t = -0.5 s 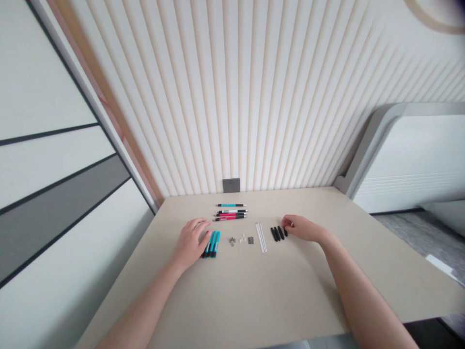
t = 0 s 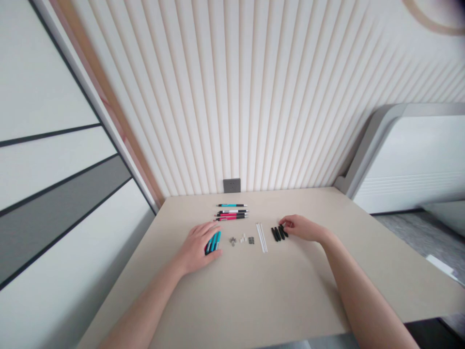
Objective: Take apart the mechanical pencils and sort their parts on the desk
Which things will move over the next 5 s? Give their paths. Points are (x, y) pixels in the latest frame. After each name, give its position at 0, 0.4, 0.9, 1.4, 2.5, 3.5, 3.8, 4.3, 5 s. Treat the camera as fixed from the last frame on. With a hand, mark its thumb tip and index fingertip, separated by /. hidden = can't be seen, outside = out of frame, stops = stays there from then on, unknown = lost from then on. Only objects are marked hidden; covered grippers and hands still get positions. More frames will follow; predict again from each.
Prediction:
pink mechanical pencil (barrel): (229, 219) (229, 219) (229, 219) (229, 219) (229, 218) (229, 228) stops
black pencil grip: (240, 218) (240, 218) (240, 218) (240, 218) (240, 217) (245, 228) stops
left hand: (221, 251)/(223, 228) (222, 263)/(224, 231) (224, 260)/(225, 235) (223, 259)/(224, 235) (219, 218)/(219, 220) (212, 234)/(214, 229) stops
right hand: (287, 229)/(279, 227) (285, 230)/(279, 227) (285, 230)/(278, 228) (283, 229)/(278, 227) (283, 215)/(277, 214) (254, 228)/(254, 243) (254, 227)/(253, 239) (255, 225)/(256, 241) (254, 228)/(249, 227)

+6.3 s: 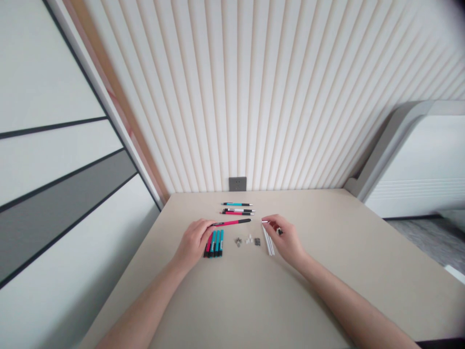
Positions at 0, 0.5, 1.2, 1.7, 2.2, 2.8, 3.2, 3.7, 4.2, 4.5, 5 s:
pink mechanical pencil (barrel): (229, 223) (226, 220) (228, 223) (236, 235) (238, 236) (238, 237) (238, 234) (238, 236) (239, 238) (239, 238) (235, 232)
black pencil grip: (244, 220) (242, 216) (243, 220) (252, 236) (254, 234) (253, 237) (256, 232) (254, 237) (256, 237) (258, 238) (266, 236)
silver pencil tip: (264, 222) (243, 244) stops
left hand: (213, 229)/(217, 225) (212, 227)/(215, 223) (214, 229)/(218, 226) (222, 238)/(226, 233) (225, 240)/(229, 238) (222, 242)/(228, 237) (222, 237)/(227, 237) (223, 240)/(228, 235) (224, 241)/(230, 236) (224, 241)/(230, 236) (220, 236)/(226, 233)
right hand: (266, 225)/(261, 224) (246, 250)/(243, 250) (247, 244)/(245, 243) (259, 233)/(259, 245) (258, 234)/(262, 240) (258, 237)/(261, 248) (259, 236)/(256, 232) (258, 237)/(255, 237) (255, 241)/(251, 237) (254, 241)/(251, 239) (259, 235)/(255, 239)

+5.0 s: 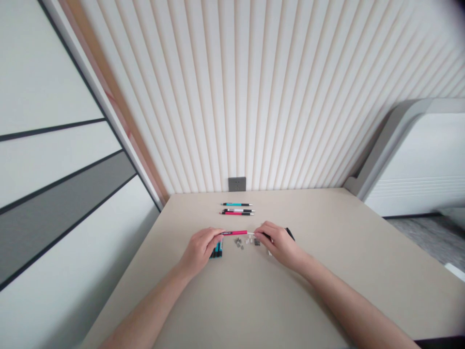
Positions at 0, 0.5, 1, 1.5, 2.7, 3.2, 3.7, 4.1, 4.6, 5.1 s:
pink mechanical pencil (barrel): (235, 233) (231, 226) (250, 257) (257, 269) (252, 262) (252, 263) (254, 274) (253, 266) (248, 257) (250, 261)
black pencil grip: (265, 236) (262, 235) (260, 234) (244, 245) (239, 241) (239, 241) (240, 251) stops
thin white lead tube: (251, 233) (266, 215) (266, 217) (251, 231) (273, 239) stops
left hand: (220, 237)/(225, 233) (219, 234)/(222, 229) (235, 251)/(241, 251) (244, 261)/(249, 262) (237, 256)/(245, 255) (238, 257)/(245, 256) (239, 264)/(245, 264) (237, 260)/(243, 258) (232, 253)/(238, 251) (235, 256)/(241, 254)
right hand: (259, 235)/(255, 239) (272, 219)/(271, 222) (266, 222)/(264, 224) (252, 235)/(250, 238) (278, 230)/(269, 233) (273, 232)/(268, 234) (247, 255)/(241, 253) (244, 259)/(241, 255) (259, 234)/(255, 235) (262, 239)/(258, 236)

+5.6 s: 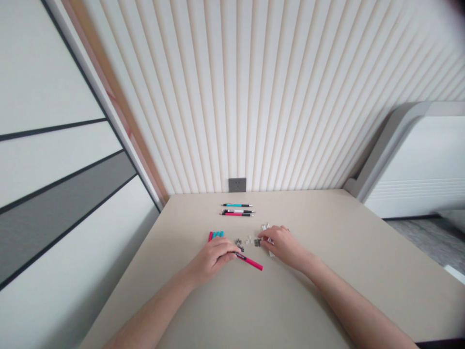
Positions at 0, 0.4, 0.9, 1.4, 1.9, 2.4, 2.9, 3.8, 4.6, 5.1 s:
pink mechanical pencil (barrel): (249, 262) (252, 268) (251, 264) (237, 233) (237, 234) (237, 234) (238, 235) (240, 242) (237, 251) (235, 240)
black pencil grip: (240, 248) (243, 250) (247, 242) (282, 221) (277, 238) (276, 237) (281, 238) hidden (280, 237) (280, 237)
left hand: (235, 255)/(242, 254) (237, 259)/(244, 258) (235, 258)/(241, 256) (223, 238)/(228, 235) (224, 239)/(228, 236) (223, 239)/(227, 236) (224, 239)/(228, 236) (226, 243)/(231, 239) (227, 244)/(228, 241) (223, 238)/(222, 234)
right hand: (263, 242)/(258, 242) (254, 245)/(249, 245) (255, 247)/(245, 240) (283, 223)/(279, 222) (283, 232)/(276, 236) (276, 243)/(272, 236) (283, 245)/(274, 239) (268, 236)/(260, 229) (243, 266)/(239, 263) (246, 252)/(240, 248)

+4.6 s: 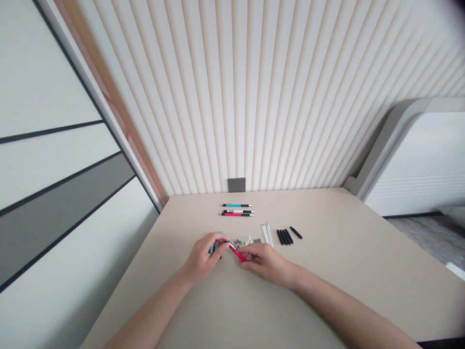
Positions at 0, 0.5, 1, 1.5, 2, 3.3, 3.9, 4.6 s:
pink mechanical pencil (barrel): (237, 252) (234, 241) (236, 235) (228, 225) (229, 227) (201, 232) (202, 243) (205, 244)
small white plastic pencil part: hidden hidden (251, 235) (262, 227) (249, 246) stops
left hand: (226, 245)/(227, 242) (222, 239)/(222, 235) (224, 239)/(224, 237) (219, 231)/(218, 230) (220, 233)/(220, 232) (199, 239)/(193, 245) (205, 253)/(198, 262) (205, 259)/(210, 249)
right hand: (242, 267)/(239, 264) (246, 252)/(239, 248) (254, 238)/(248, 234) (264, 227)/(261, 228) (252, 249)/(251, 249) (253, 243)/(250, 244) (257, 237)/(254, 239) (257, 238)/(254, 239)

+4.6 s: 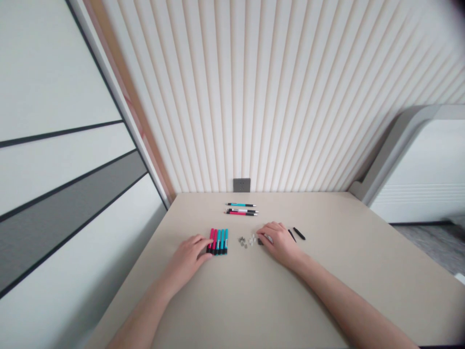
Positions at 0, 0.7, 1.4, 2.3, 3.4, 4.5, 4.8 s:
pink mechanical pencil: (241, 213) (241, 213) (241, 215) (244, 231) (243, 234) (242, 229) (242, 228)
left hand: (210, 253)/(215, 244) (218, 253)/(227, 242) (218, 255)/(224, 240) (228, 233)/(232, 230) (224, 231)/(228, 236) (224, 228)/(228, 229) (224, 227)/(228, 230)
right hand: (261, 235)/(257, 237) (261, 236)/(258, 237) (256, 217)/(254, 217) (265, 232)/(259, 232) (263, 239)/(258, 238) (262, 233)/(260, 232) (263, 230)/(259, 230)

